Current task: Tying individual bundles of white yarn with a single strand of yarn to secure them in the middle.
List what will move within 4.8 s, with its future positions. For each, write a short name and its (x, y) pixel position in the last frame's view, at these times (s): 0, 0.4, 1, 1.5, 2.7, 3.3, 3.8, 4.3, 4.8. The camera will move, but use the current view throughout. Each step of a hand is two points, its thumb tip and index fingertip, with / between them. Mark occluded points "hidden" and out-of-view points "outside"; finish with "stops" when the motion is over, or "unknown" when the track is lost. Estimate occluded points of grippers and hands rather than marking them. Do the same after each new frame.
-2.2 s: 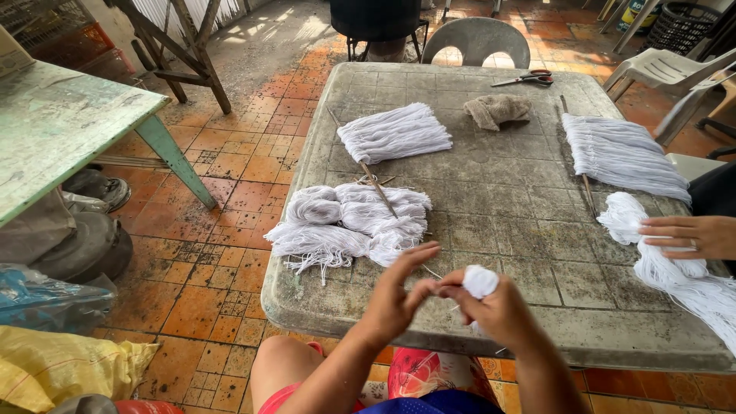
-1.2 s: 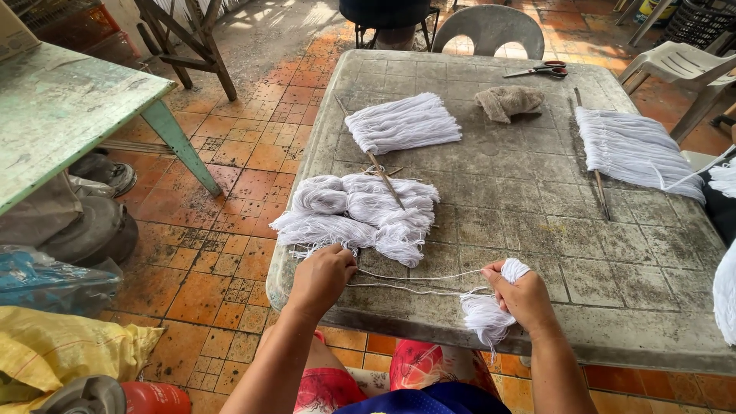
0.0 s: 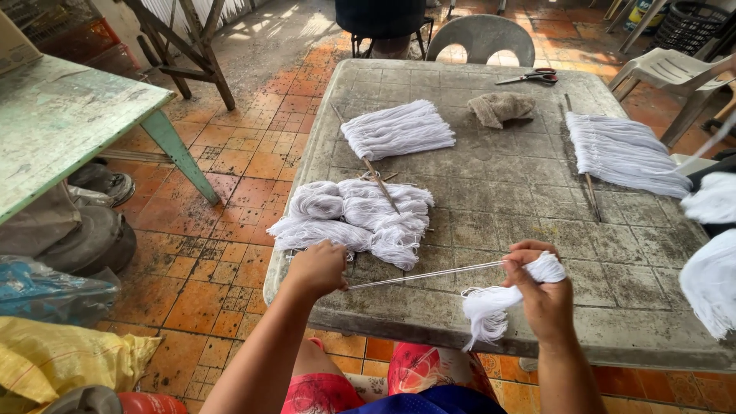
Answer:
white yarn bundle: (514, 290) (461, 281) (436, 304) (444, 294) (435, 303) (514, 248) (487, 255) (474, 270) (495, 295)
white yarn strand: (425, 275) (417, 299) (403, 293) (417, 270) (408, 275) hidden hidden hidden hidden
white yarn strand: hidden hidden hidden hidden hidden hidden (441, 233) (436, 274) (411, 277)
left hand: (348, 289)/(341, 267) (428, 276)/(432, 255) (428, 296)/(434, 296) (412, 272)/(411, 268) (416, 275)/(415, 279) (387, 249)/(390, 240) (383, 255)/(386, 240) (454, 280)/(447, 231) (340, 279)/(338, 284)
right hand: (511, 267)/(508, 264) (427, 279)/(426, 278) (431, 285)/(422, 295) (426, 279)/(424, 279) (444, 293)/(437, 306) (484, 243)/(480, 239) (480, 222)/(472, 229) (435, 272)/(434, 275) (484, 274)/(482, 278)

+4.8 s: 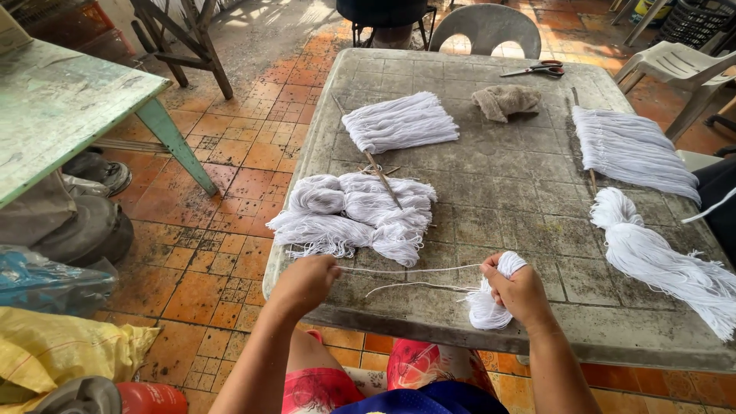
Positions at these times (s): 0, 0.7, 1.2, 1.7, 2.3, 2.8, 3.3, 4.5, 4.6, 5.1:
white yarn bundle: (497, 291) (497, 293) (498, 294) (523, 298) (470, 288) (431, 306) (445, 301) (534, 278) (558, 270) (461, 259)
white yarn strand: (412, 271) (417, 276) (427, 278) (425, 268) (414, 284) (411, 277) (409, 284) (468, 263) (494, 254) hidden
left hand: (340, 272)/(337, 278) (341, 282)/(340, 288) (368, 299)/(361, 296) (332, 270)/(330, 267) (424, 287)/(425, 283) (418, 281)/(414, 279) (417, 285)/(415, 282) (406, 269)/(404, 269) (387, 250)/(391, 243) (386, 255)/(390, 237)
right hand: (486, 270)/(483, 274) (490, 266)/(489, 271) (492, 266)/(490, 272) (519, 273)/(521, 270) (431, 283)/(428, 280) (419, 282)/(419, 275) (425, 277)/(420, 278) (594, 235)/(579, 227) (611, 231)/(613, 216) (425, 252)/(422, 247)

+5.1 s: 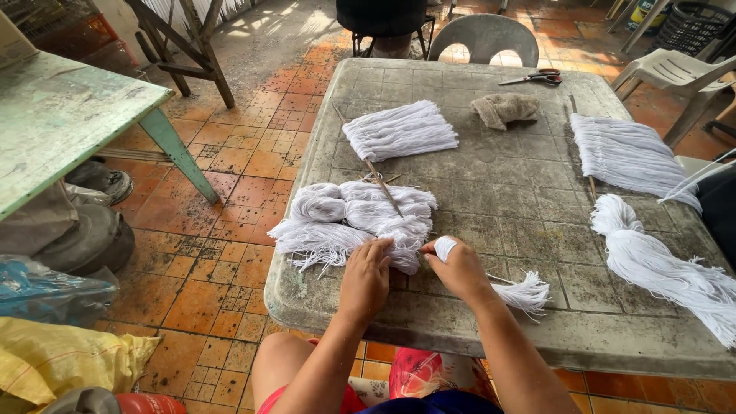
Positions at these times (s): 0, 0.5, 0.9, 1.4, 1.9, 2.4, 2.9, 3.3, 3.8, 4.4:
white yarn bundle: (462, 262) (488, 261) (494, 269) (501, 300) (505, 301) (505, 301) (513, 304) (535, 294) (471, 297) (430, 324)
white yarn strand: hidden (441, 233) (443, 275) (420, 277) (416, 280) (425, 283) (440, 285) (431, 268) (408, 293) (398, 306)
left hand: (388, 259)/(391, 242) (388, 260)/(389, 239) (464, 279)/(456, 238) (359, 280)/(357, 288) (332, 275)/(331, 274) (357, 286)/(352, 290) (363, 290)/(361, 286) (335, 275)/(331, 273) (421, 303)/(426, 286) (426, 319)/(437, 318)
right hand: (426, 256)/(423, 251) (490, 221)/(481, 226) (464, 276)/(456, 277) (493, 279)/(487, 285) (501, 274)/(496, 277) (500, 275)/(496, 277) (535, 278)/(532, 280) (521, 263)/(520, 269) (425, 293)/(426, 291) (421, 301)/(408, 298)

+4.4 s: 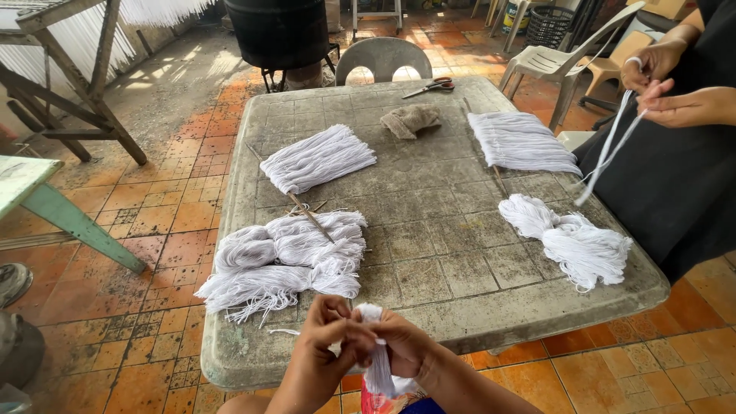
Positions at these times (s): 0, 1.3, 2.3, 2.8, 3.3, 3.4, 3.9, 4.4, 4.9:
white yarn bundle: (375, 347) (384, 318) (410, 270) (379, 265) (387, 257) (386, 260) (397, 255) (449, 268) (410, 311)
white yarn strand: (339, 339) (358, 307) hidden hidden hidden hidden hidden hidden hidden
white yarn strand: hidden hidden hidden hidden hidden hidden (341, 252) (395, 279) (360, 309)
left hand: (367, 344)/(375, 341) (352, 312)/(355, 307) (325, 287)/(325, 278) (320, 287)/(321, 275) (323, 287)/(320, 271) (321, 282)/(320, 270) (317, 286)/(316, 268) (350, 296)/(345, 277) (328, 314)/(323, 326)
right hand: (361, 327)/(350, 327) (384, 292)/(381, 300) (367, 275)/(368, 272) (343, 266)/(346, 261) (354, 258)/(358, 255) (348, 265)/(349, 261) (372, 235)/(373, 234) (415, 279)/(412, 277) (393, 305)/(395, 300)

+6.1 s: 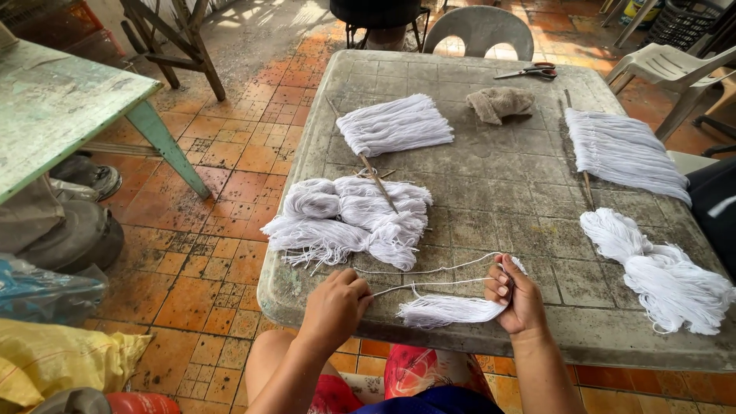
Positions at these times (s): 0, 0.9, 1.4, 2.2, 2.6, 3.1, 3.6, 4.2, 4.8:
white yarn bundle: (478, 306) (471, 303) (487, 290) (447, 290) (428, 305) (442, 296) (443, 299) (426, 319) (497, 245)
white yarn strand: (428, 275) (428, 266) (400, 279) (399, 288) (394, 276) (410, 278) (412, 278) hidden hidden
left hand: (369, 299)/(363, 298) (361, 261)/(360, 260) (334, 281)/(338, 274) (398, 291)/(398, 292) (401, 276)/(398, 275) (408, 280)/(402, 288) (406, 283)/(404, 283) (417, 286)/(417, 290) (380, 251)/(381, 246)
right hand: (505, 259)/(494, 259) (501, 256)/(498, 255) (474, 266)/(475, 266) (416, 283)/(413, 289) (406, 282)/(410, 278) (416, 277)/(412, 276) (423, 277)/(422, 289) (403, 343)/(401, 329) (455, 239)/(454, 237)

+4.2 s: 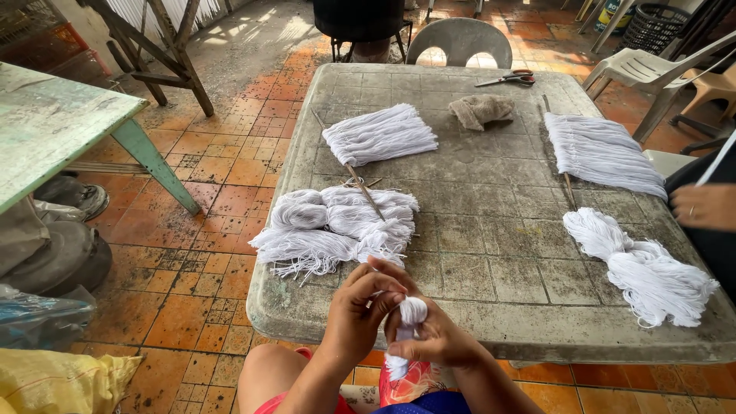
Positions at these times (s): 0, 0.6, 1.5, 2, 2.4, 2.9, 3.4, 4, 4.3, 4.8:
white yarn bundle: (408, 324) (478, 247) (468, 247) (511, 258) (460, 298) (471, 308) (471, 311) (476, 309) (499, 294) (424, 310)
white yarn strand: hidden hidden (407, 235) (442, 266) (418, 277) (390, 285) (398, 286) (405, 286) (408, 275) (353, 303)
left hand: (400, 292)/(400, 295) (366, 259)/(366, 254) (361, 263)/(361, 247) (382, 271)/(384, 264) (387, 283)/(390, 295) (304, 283)/(301, 280) (329, 297)/(322, 298) (330, 303)/(326, 299) (317, 294)/(314, 293) (399, 305)/(400, 275)
right hand: (386, 349)/(384, 335) (437, 243)/(436, 241) (454, 218)/(452, 219) (475, 268)/(475, 267) (450, 269)/(447, 277) (468, 273)/(466, 278) (469, 272)/(469, 276) (480, 271)/(476, 268) (496, 264)/(505, 246) (391, 307)/(389, 283)

